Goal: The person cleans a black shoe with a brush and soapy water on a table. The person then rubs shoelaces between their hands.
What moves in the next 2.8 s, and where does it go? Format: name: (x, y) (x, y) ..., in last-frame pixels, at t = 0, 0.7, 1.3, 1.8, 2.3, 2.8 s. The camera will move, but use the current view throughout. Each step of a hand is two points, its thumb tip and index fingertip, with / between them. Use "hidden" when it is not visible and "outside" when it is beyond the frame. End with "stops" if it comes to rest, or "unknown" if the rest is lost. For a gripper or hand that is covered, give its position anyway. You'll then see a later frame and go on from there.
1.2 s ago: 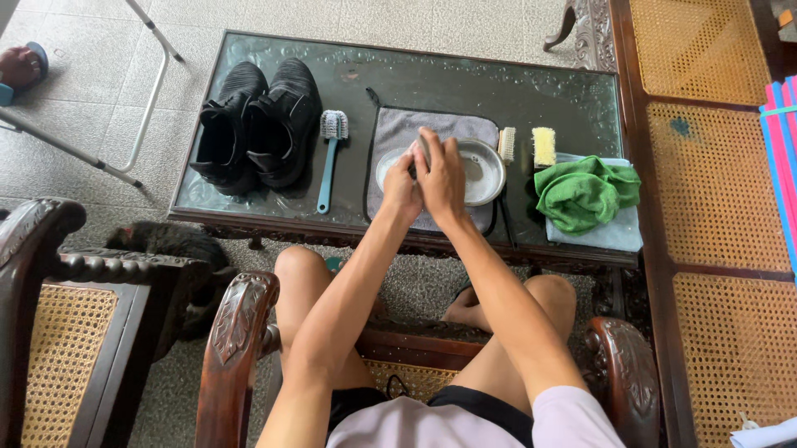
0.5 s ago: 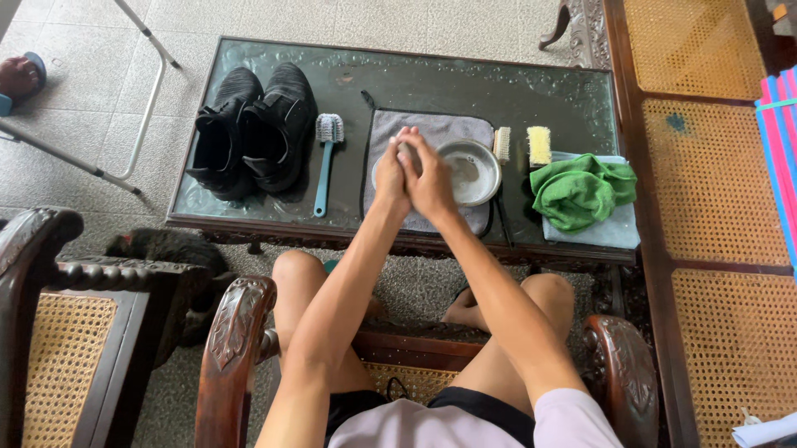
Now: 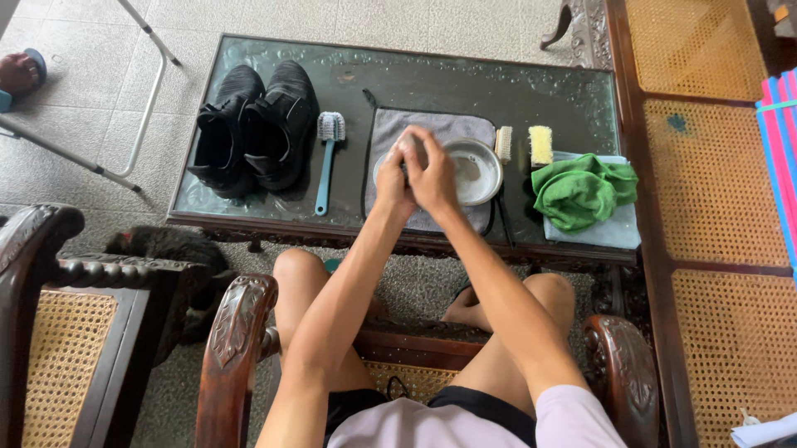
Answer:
wooden scrub brush with pale bristles: (417, 152) (409, 170) (413, 152) (411, 164) (408, 177) (408, 158)
left hand: (412, 142)/(416, 134) (386, 128)/(409, 123) (391, 131)/(412, 133) (396, 138)/(403, 128) (390, 143)/(403, 133) (396, 142)/(403, 132)
right hand: (403, 146)/(402, 129) (398, 157)/(394, 140) (403, 150)/(401, 133) (402, 157)/(400, 141) stops

